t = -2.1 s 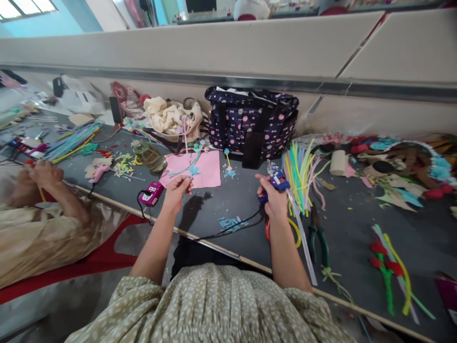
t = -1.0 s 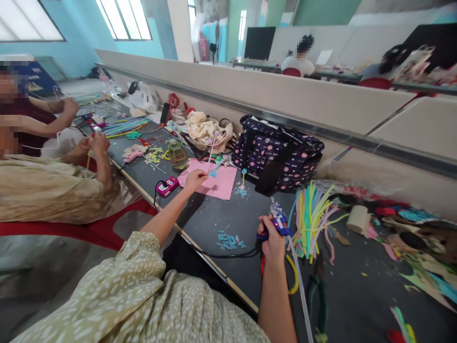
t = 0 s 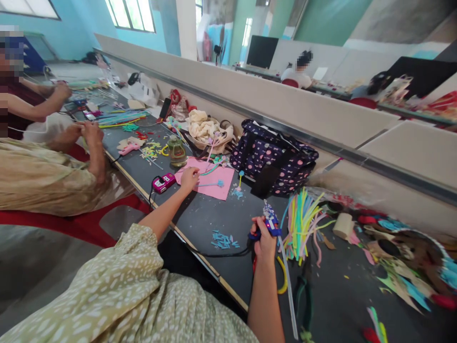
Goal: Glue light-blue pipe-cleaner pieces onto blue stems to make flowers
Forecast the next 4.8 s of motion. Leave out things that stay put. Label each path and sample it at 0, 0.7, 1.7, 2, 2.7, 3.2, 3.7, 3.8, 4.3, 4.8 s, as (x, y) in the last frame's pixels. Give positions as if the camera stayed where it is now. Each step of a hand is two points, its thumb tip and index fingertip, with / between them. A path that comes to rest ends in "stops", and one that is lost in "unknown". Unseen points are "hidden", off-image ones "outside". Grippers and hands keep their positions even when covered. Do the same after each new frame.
blue hot glue gun: (271, 222) (262, 222) (264, 243) (262, 242) (261, 242) (258, 240) stops
left hand: (197, 174)/(200, 172) (195, 187)/(196, 188) (199, 191)/(202, 191) (207, 187)/(209, 188) (213, 186)/(216, 188) stops
right hand: (259, 217)/(261, 220) (254, 219)/(251, 223) (256, 242)/(255, 242) (254, 243)/(252, 242) (250, 240)/(249, 240) (247, 239)/(245, 240) stops

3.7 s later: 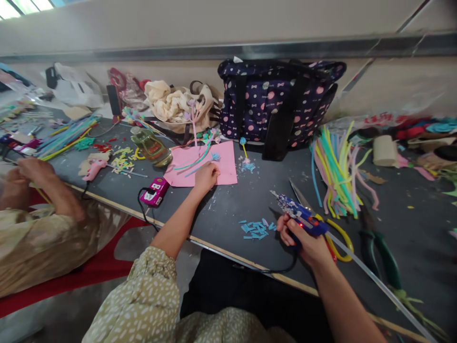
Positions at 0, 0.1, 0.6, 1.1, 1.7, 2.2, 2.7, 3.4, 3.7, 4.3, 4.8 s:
blue hot glue gun: (303, 215) (303, 216) (301, 216) (301, 215) (301, 215) (304, 213) (314, 216) (317, 218) (326, 208) (308, 196) (306, 197)
blue pipe-cleaner flower with blue stem: (215, 157) (215, 157) (215, 157) (215, 157) (215, 157) (215, 157) (213, 157) (217, 152) (218, 159) (219, 164) (223, 166)
left hand: (217, 173)/(218, 174) (217, 173)/(219, 174) (221, 174)/(220, 174) (217, 173)/(217, 173) (214, 167)/(217, 172) (219, 171)/(218, 171) (208, 165)/(209, 162) (210, 156)/(212, 156) (209, 163)/(211, 165) (206, 165)/(209, 165) (196, 159)/(197, 171)
right hand: (288, 221)/(285, 221) (287, 220)/(285, 221) (286, 220)/(283, 222) (286, 220)/(284, 222) (285, 221)/(283, 224) (300, 218)/(285, 217) (312, 219)/(292, 218) (318, 223)/(295, 222) (326, 211)/(299, 213) (306, 194)/(290, 200) (302, 196)/(287, 202)

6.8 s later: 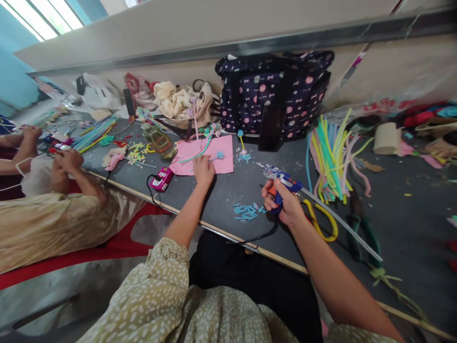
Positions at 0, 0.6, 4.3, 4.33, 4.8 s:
blue hot glue gun: (284, 180) (283, 179) (315, 179) (314, 178) (262, 171)
light-blue pipe cleaner: (307, 165) (307, 165) (297, 148) (292, 146) (194, 182)
left hand: (211, 164)/(212, 159) (209, 162)/(211, 162) (297, 146)/(294, 151) (291, 146)/(288, 150) (196, 183)/(195, 177)
right hand: (275, 180)/(268, 187) (275, 180)/(267, 187) (321, 176)/(295, 180) (322, 176)/(295, 180) unknown

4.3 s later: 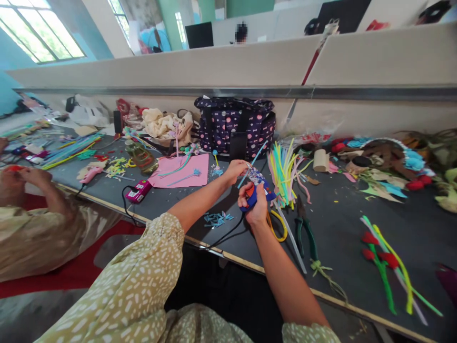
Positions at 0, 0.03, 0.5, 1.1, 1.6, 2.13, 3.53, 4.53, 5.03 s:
blue hot glue gun: (258, 186) (258, 186) (232, 181) (203, 177) (213, 180) (207, 179) hidden (193, 176) (193, 176)
light-blue pipe cleaner: (252, 165) (248, 163) (161, 191) (127, 187) (169, 179) (168, 178) (153, 175) (213, 165) (226, 178)
left hand: (254, 163)/(252, 167) (249, 163)/(248, 167) (169, 191)/(169, 187) (147, 204)/(150, 200) (177, 183)/(175, 181) (172, 183)/(172, 182) (162, 173)/(164, 176) (223, 171)/(226, 174) (229, 186)/(228, 192)

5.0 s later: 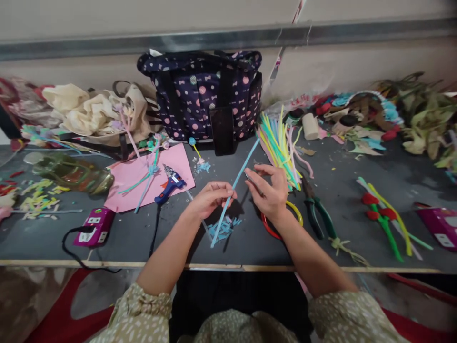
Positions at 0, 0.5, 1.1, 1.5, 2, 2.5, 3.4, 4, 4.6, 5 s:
light-blue pipe cleaner: (234, 187) (240, 198) (230, 191) (224, 180) (228, 184) (228, 185) (229, 184) (245, 196) (238, 191) (239, 196)
left hand: (235, 191)/(234, 198) (242, 198)/(241, 203) (232, 187)/(233, 188) (225, 182)/(225, 185) (230, 187)/(230, 192) (230, 186)/(230, 189) (230, 179)/(232, 180) (245, 198)/(247, 204) (242, 196)/(242, 200) (244, 199)/(242, 203)
right hand: (251, 182)/(246, 170) (249, 187)/(241, 182) (242, 190)/(235, 188) (245, 190)/(241, 185) (243, 189)/(240, 184) (239, 192)/(235, 194) (231, 201)/(231, 194) (249, 187)/(250, 190) (262, 182)/(264, 168) (259, 183)/(252, 176)

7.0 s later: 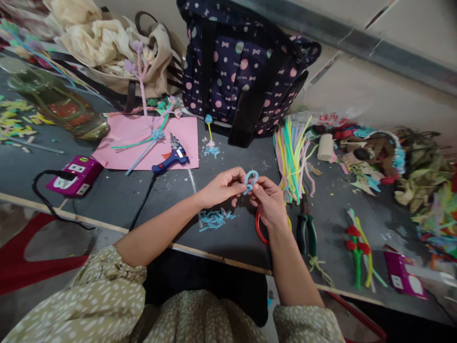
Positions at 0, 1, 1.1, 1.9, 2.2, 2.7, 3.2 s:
light-blue pipe cleaner: (249, 183) (237, 176) (237, 175) (241, 176) (238, 175) (244, 185) (248, 189)
left hand: (251, 186)/(245, 185) (246, 180)/(246, 172) (245, 177)/(243, 170) (241, 170)/(251, 174) (244, 181)/(250, 173) (247, 188)/(250, 179) (248, 190)/(249, 186)
right hand: (253, 185)/(253, 183) (239, 193)/(240, 199) (241, 193)/(245, 201) (255, 195)/(260, 202) (256, 190)/(260, 196) (260, 187)/(260, 179) (272, 182)/(268, 182)

